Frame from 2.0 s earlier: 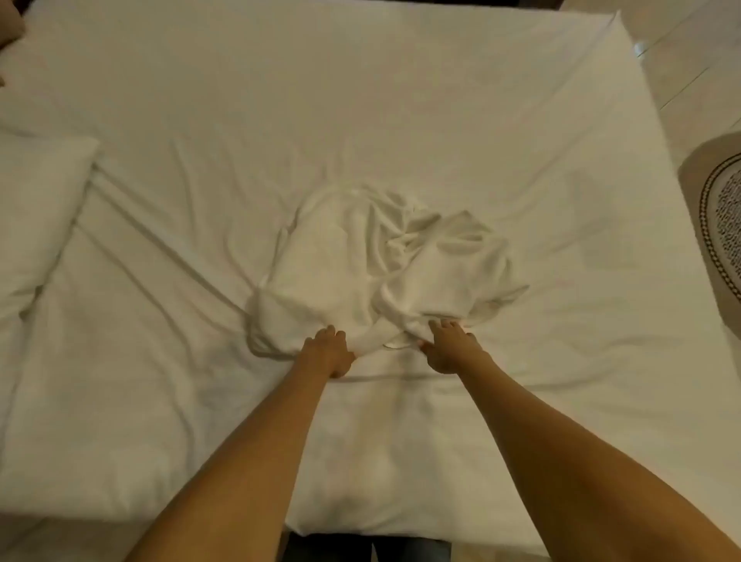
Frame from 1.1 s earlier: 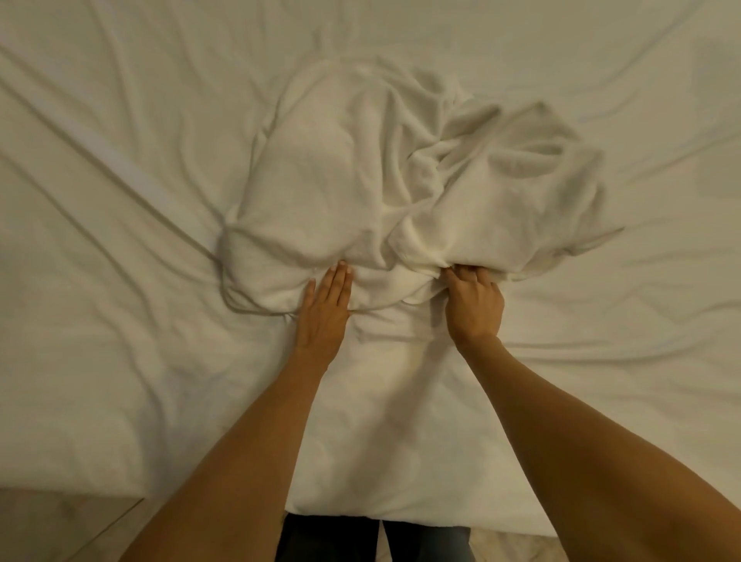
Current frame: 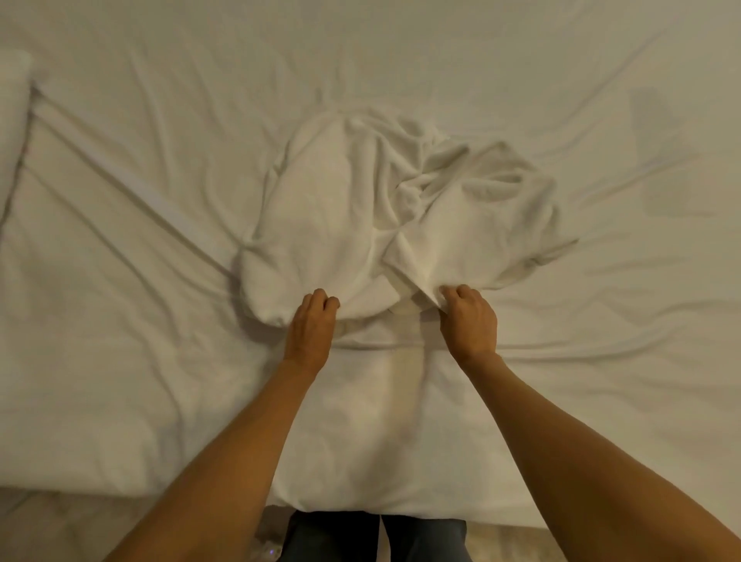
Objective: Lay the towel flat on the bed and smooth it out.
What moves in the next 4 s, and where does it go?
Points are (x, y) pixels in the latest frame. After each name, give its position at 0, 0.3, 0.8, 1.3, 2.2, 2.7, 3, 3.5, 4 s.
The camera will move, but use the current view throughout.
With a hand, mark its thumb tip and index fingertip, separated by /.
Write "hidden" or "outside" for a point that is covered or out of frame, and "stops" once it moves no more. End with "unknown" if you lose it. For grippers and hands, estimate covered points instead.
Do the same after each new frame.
white towel: (394, 220) (393, 219) (430, 208) (453, 203) (425, 242) (442, 189) (436, 141) (432, 123) outside
left hand: (314, 335)/(329, 320) (318, 287)/(331, 276) (233, 14)/(264, 40) outside (450, 83)/(432, 75) (256, 124)/(274, 123) outside outside unknown
right hand: (455, 320)/(449, 311) (474, 288)/(478, 297) (737, 59)/(676, 58) (632, 117)/(579, 110) (507, 145)/(491, 158) (550, 111)/(564, 81) outside outside unknown

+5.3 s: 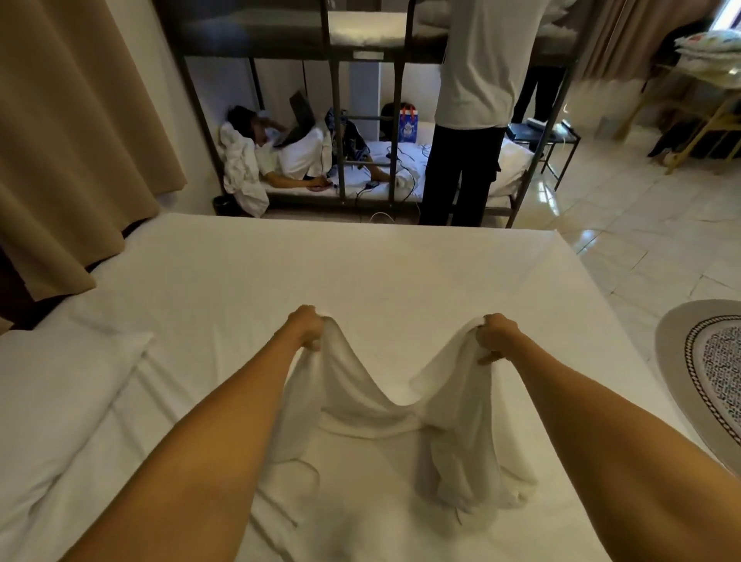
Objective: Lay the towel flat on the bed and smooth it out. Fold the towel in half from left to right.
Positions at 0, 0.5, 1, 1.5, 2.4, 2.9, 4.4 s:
white towel: (399, 417) (403, 302) (392, 385) (383, 445) (386, 520) stops
left hand: (322, 340)/(312, 316) (330, 145)/(337, 114) (302, 415)/(309, 383) (251, 543)/(285, 498) outside outside (389, 446)/(389, 420)
right hand: (478, 344)/(481, 333) (510, 162)/(502, 142) (484, 437)/(468, 410) outside/(474, 516) outside outside outside

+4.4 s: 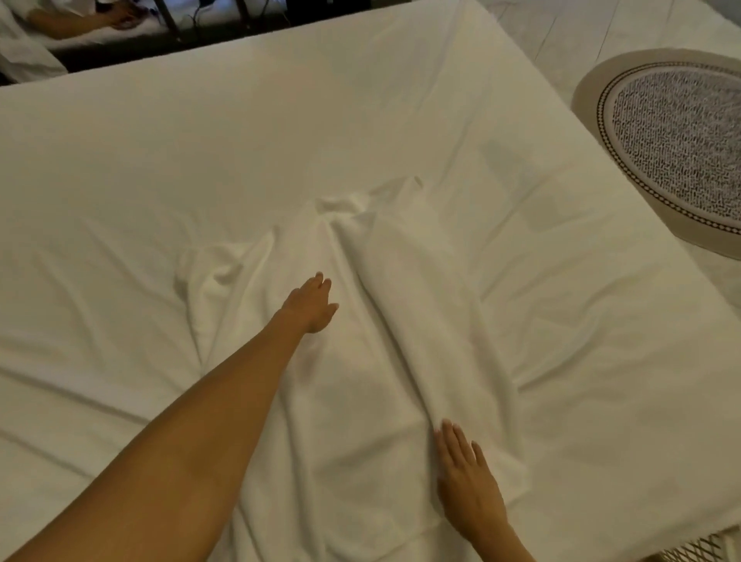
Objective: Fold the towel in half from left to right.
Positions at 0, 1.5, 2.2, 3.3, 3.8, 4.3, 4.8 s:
white towel: (353, 371) (350, 365) (354, 367) (388, 260) (335, 235) (328, 212) outside
left hand: (336, 301)/(325, 273) (331, 255)/(334, 252) (313, 221)/(332, 221) outside outside/(66, 12) (24, 2)/(55, 12) unknown
right hand: (445, 496)/(438, 442) (430, 461)/(423, 453) (456, 485)/(453, 455) outside (645, 84)/(589, 51) outside outside

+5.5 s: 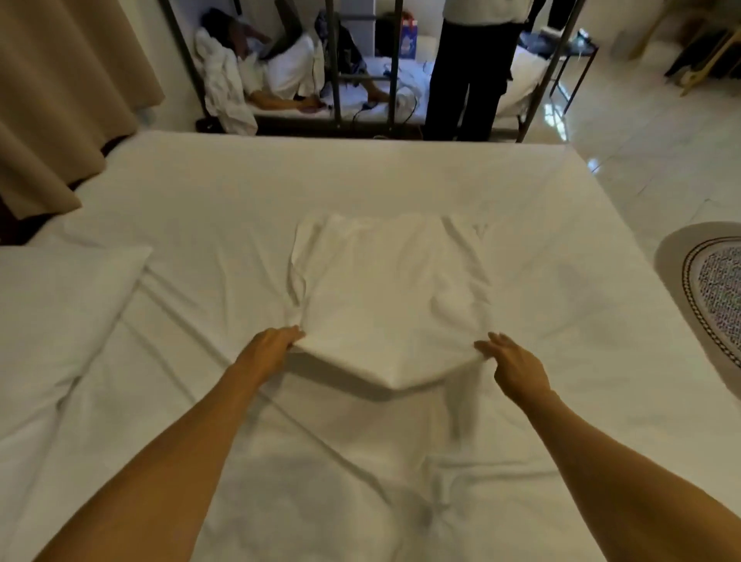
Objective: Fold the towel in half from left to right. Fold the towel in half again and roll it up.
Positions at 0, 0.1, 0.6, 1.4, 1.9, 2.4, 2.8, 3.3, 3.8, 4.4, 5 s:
white towel: (391, 295) (390, 309) (390, 320) (395, 376) (393, 375) (393, 375) (393, 375) (393, 375) (412, 373) (413, 377) (415, 371)
left hand: (298, 338)/(301, 331) (309, 369)/(307, 359) (306, 397)/(325, 365) (277, 525)/(312, 480) (321, 510)/(318, 472) (357, 428)/(352, 398) (433, 349)/(438, 325) (477, 316)/(488, 299) (485, 305)/(499, 295) (480, 292)/(491, 292) (484, 293)/(487, 293)
right hand: (505, 359)/(479, 341) (497, 391)/(471, 370) (469, 421)/(454, 382) (518, 534)/(490, 477) (479, 527)/(485, 494) (486, 469)/(498, 445) (498, 452)/(519, 439) (490, 462)/(509, 449) (491, 460)/(510, 447) (511, 457)/(522, 457) (497, 462)/(511, 462)

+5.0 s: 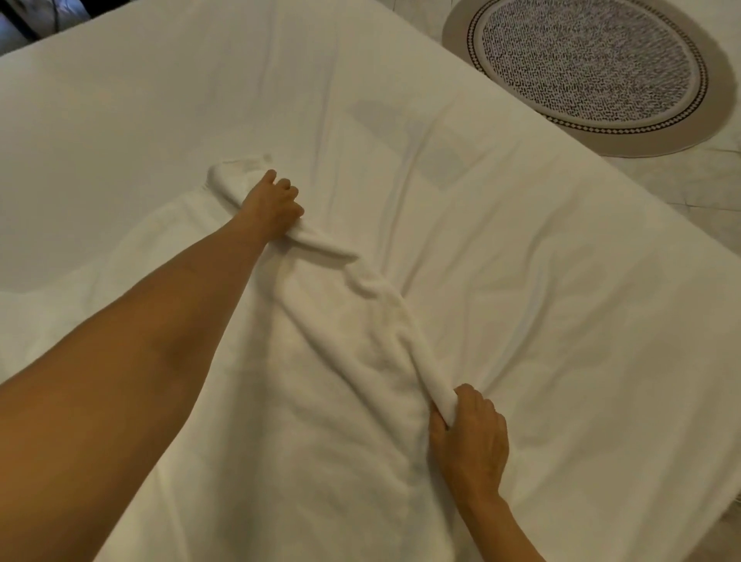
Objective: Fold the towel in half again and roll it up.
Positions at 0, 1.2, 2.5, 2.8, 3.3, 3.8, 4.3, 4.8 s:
white towel: (266, 388) (178, 516) (153, 499) stops
left hand: (281, 212)/(288, 210) outside outside outside outside outside outside outside
right hand: (434, 421)/(448, 412) outside outside outside outside outside (144, 485)/(136, 427) (60, 336)/(48, 294)

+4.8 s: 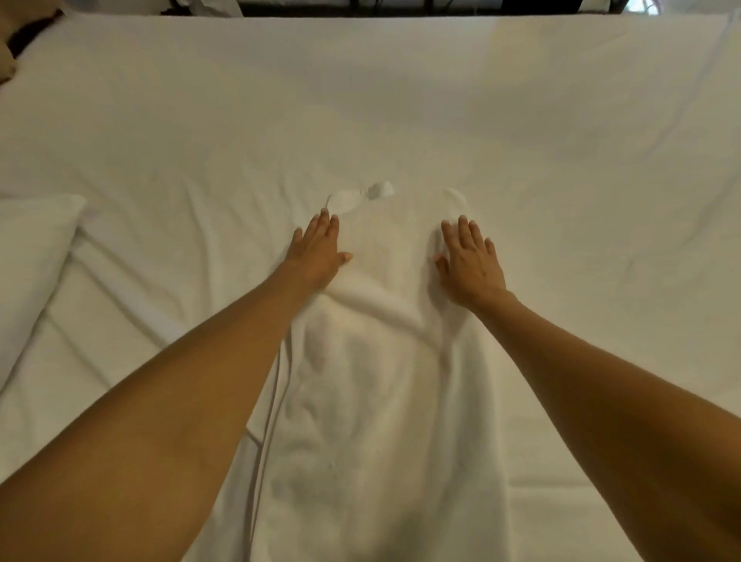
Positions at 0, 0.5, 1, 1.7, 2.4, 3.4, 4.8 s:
white towel: (382, 377) (382, 377) (384, 348) (386, 371) (381, 481) (385, 535) (384, 531)
left hand: (348, 250)/(331, 212) (361, 260)/(349, 198) (361, 260)/(349, 187) (353, 250)/(342, 218) (304, 376)/(323, 329) outside outside
right hand: (440, 253)/(450, 217) (427, 238)/(436, 199) (419, 249)/(429, 201) (439, 237)/(449, 223) (487, 394)/(460, 349) outside outside

